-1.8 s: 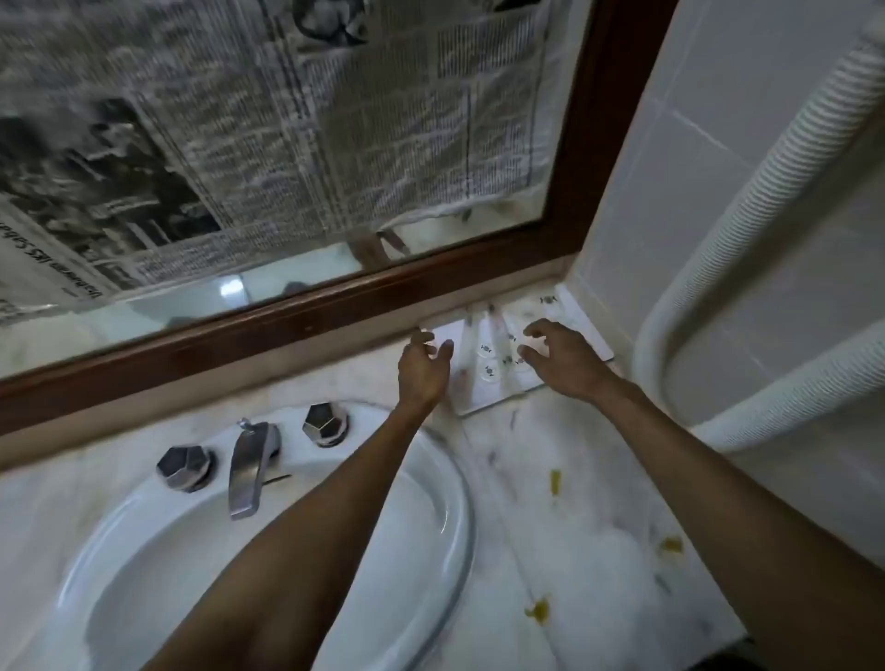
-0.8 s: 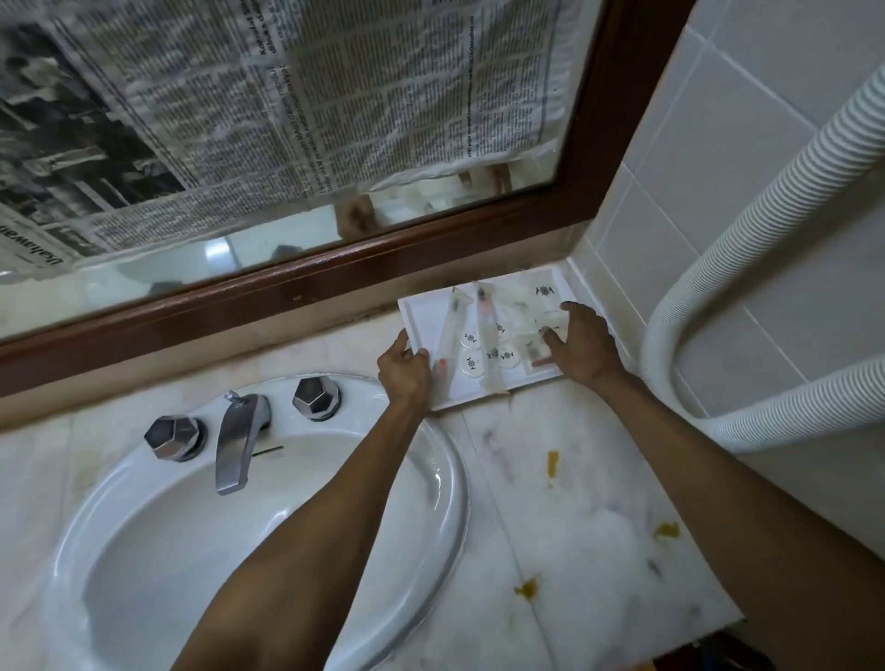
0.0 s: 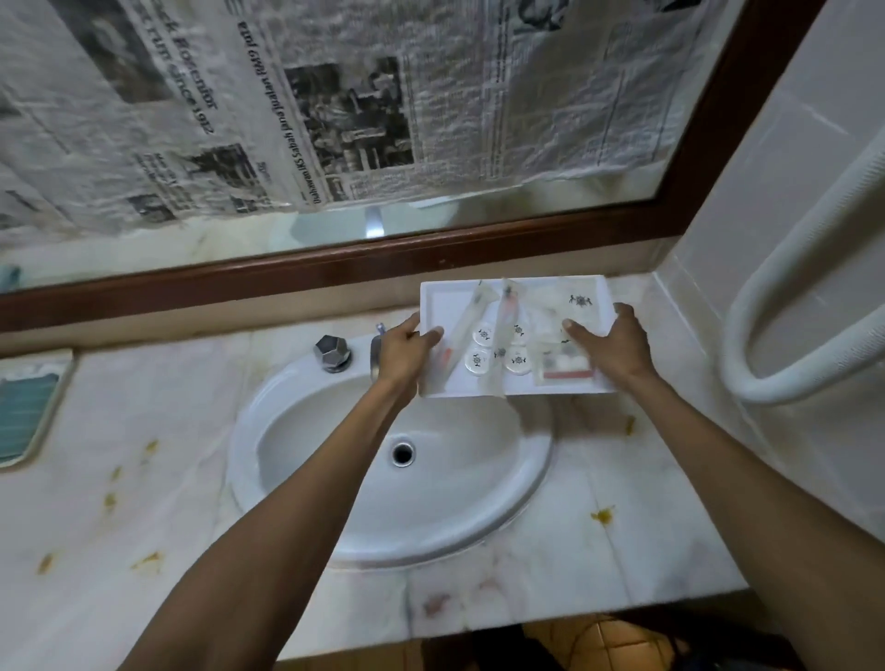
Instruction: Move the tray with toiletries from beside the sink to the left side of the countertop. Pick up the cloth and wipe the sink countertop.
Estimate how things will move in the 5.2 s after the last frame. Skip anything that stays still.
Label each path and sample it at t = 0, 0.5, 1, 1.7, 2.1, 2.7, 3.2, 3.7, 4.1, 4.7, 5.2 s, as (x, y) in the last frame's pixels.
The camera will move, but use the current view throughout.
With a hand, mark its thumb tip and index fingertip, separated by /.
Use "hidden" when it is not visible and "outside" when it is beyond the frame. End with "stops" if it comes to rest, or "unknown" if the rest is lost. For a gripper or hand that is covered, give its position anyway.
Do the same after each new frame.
white tray with toiletries: (517, 336) (316, 421) (137, 440) outside outside outside outside outside outside stops
left hand: (438, 336)/(440, 317) (209, 444)/(214, 423) outside outside outside outside outside outside outside outside (5, 418)/outside
right hand: (564, 323)/(609, 311) (350, 410)/(408, 370) (160, 408)/(218, 379) outside outside outside outside outside outside (25, 395)/(40, 382) (41, 400)/(53, 389)

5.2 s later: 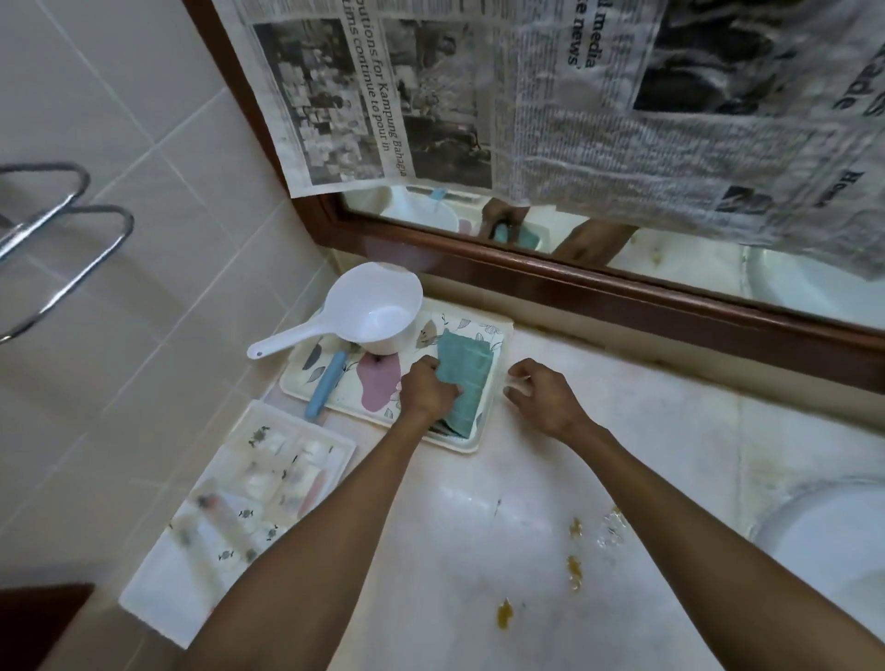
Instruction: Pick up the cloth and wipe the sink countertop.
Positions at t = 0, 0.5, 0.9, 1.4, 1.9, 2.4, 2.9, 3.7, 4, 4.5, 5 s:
teal cleaning cloth: (460, 380) (614, 379) (636, 411) (586, 392) (615, 406) (674, 449) (681, 448) (695, 437) (638, 455) (580, 469) (566, 486)
left hand: (459, 389)/(440, 370) (610, 391)/(613, 363) (676, 434)/(661, 399) (645, 405)/(635, 370) (665, 427)/(673, 395) (722, 483)/(740, 448) (729, 484)/(752, 453) (759, 465)/(765, 435) (688, 485)/(704, 462) (623, 498)/(642, 471) (611, 520)/(629, 489)
right hand: (509, 391)/(513, 377) (676, 427)/(683, 415) (782, 483)/(799, 470) (796, 486)/(806, 471) (800, 487)/(805, 472) (840, 504)/(863, 487) (870, 521)/outside (856, 537)/outside (822, 522)/(857, 502) (773, 526)/(804, 503) (774, 563)/(794, 527)

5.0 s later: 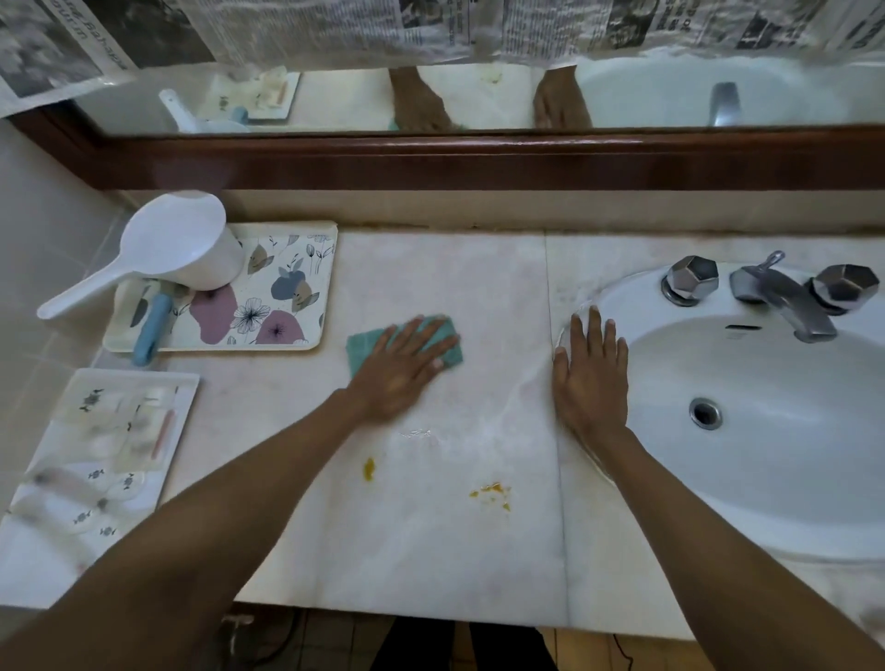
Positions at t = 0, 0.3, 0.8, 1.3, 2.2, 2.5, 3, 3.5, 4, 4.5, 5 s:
teal cleaning cloth: (404, 349) (446, 402) (432, 407) (354, 453) (217, 515) (286, 532) (288, 530) (348, 491) (375, 475) (394, 519) (464, 565)
left hand: (439, 359)/(454, 332) (488, 418)/(501, 385) (473, 417)/(482, 382) (396, 447)/(397, 411) (258, 492)/(253, 454) (329, 513)/(319, 472) (329, 506)/(316, 467) (387, 473)/(375, 436) (414, 454)/(408, 417) (440, 510)/(436, 463) (507, 576)/(516, 528)
right hand: (567, 349)/(580, 318) (568, 374)/(579, 338) (566, 390)/(572, 355) (454, 388)/(449, 354) (456, 386)/(451, 355) (454, 388)/(450, 356) (467, 414)/(460, 381) (493, 428)/(485, 402) (530, 448)/(521, 426) (613, 474)/(599, 430) (639, 486)/(624, 442)

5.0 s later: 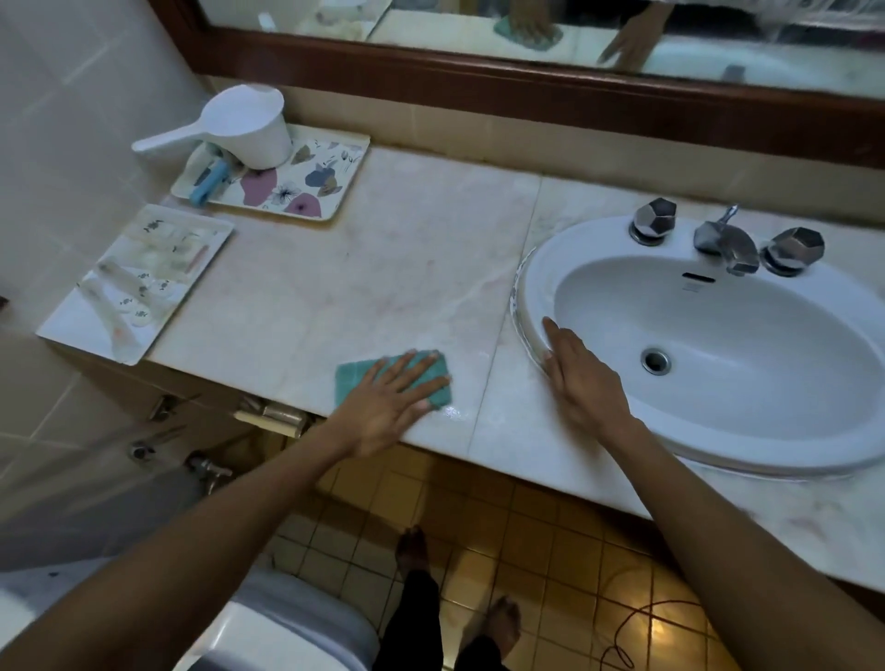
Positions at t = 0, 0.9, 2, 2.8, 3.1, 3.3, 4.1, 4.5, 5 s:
teal cleaning cloth: (393, 383) (432, 370) (580, 466) (854, 553) outside outside outside outside outside
left hand: (425, 400)/(443, 371) (475, 354)/(464, 325) (639, 459)/(597, 419) outside/(864, 494) outside outside outside outside outside
right hand: (549, 352)/(548, 320) (605, 394)/(607, 384) (763, 489)/(749, 452) outside outside outside outside outside outside

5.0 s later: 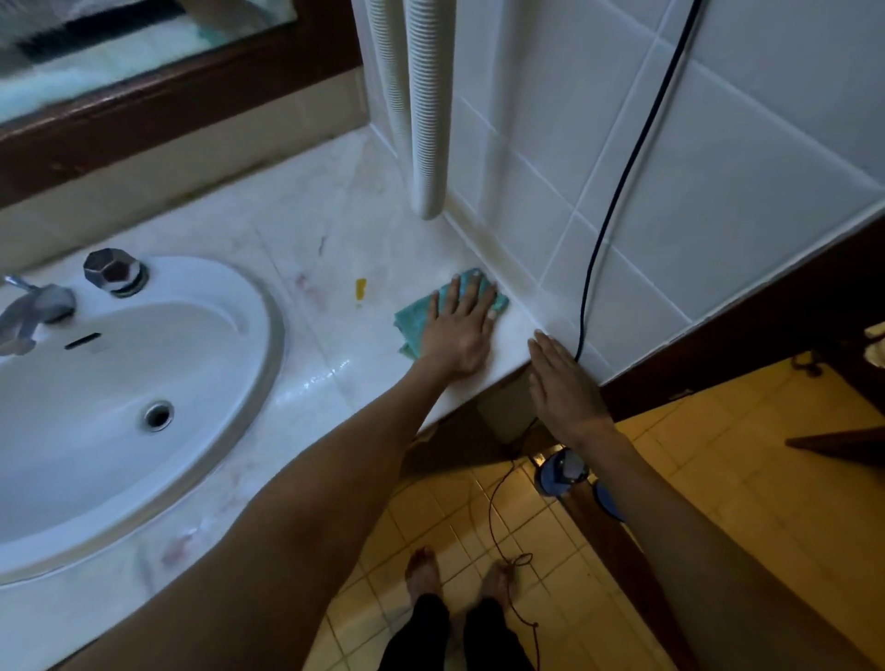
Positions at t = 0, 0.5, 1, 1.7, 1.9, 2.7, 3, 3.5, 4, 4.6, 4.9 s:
teal cleaning cloth: (448, 313) (441, 313) (415, 325) (329, 300) (368, 315) (300, 247) (320, 268) (235, 206) (249, 203) (310, 171) (329, 194)
left hand: (491, 313)/(487, 284) (487, 306)/(478, 276) (455, 323)/(457, 292) (360, 277)/(339, 256) (409, 312)/(408, 281) (333, 238)/(330, 214) (355, 261)/(356, 234) (263, 191)/(259, 174) (278, 178)/(261, 164) (338, 154)/(331, 137) (359, 194)/(364, 173)
right hand: (532, 372)/(534, 338) (542, 380)/(537, 340) (539, 374)/(535, 346) (473, 313)/(479, 290) (459, 298)/(467, 278) (415, 286)/(422, 264) (398, 271)/(410, 252) (366, 234)/(377, 210) (366, 226)/(376, 203) (390, 221)/(404, 201) (393, 220)/(408, 200)

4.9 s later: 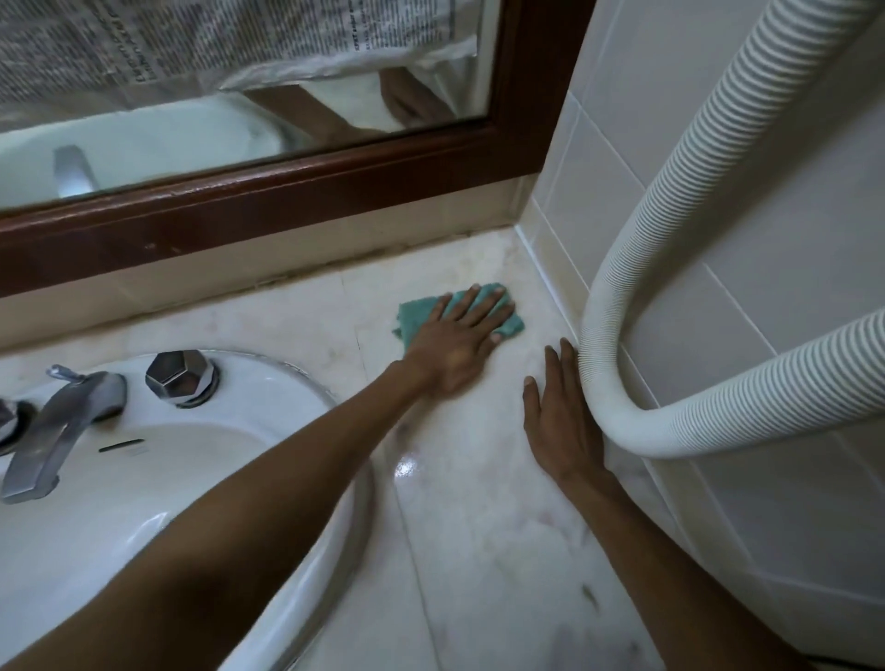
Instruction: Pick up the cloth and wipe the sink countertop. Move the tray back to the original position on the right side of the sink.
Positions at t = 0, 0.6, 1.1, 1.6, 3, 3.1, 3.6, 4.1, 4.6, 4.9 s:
teal cleaning cloth: (458, 318) (488, 319) (464, 337) outside outside outside outside outside outside outside
left hand: (498, 331)/(507, 299) (533, 331)/(537, 299) (514, 342)/(508, 306) outside/(511, 613) outside outside outside outside outside outside
right hand: (537, 378)/(558, 349) (545, 396)/(568, 365) (576, 470)/(591, 440) (587, 609)/(598, 559) outside outside outside outside outside outside

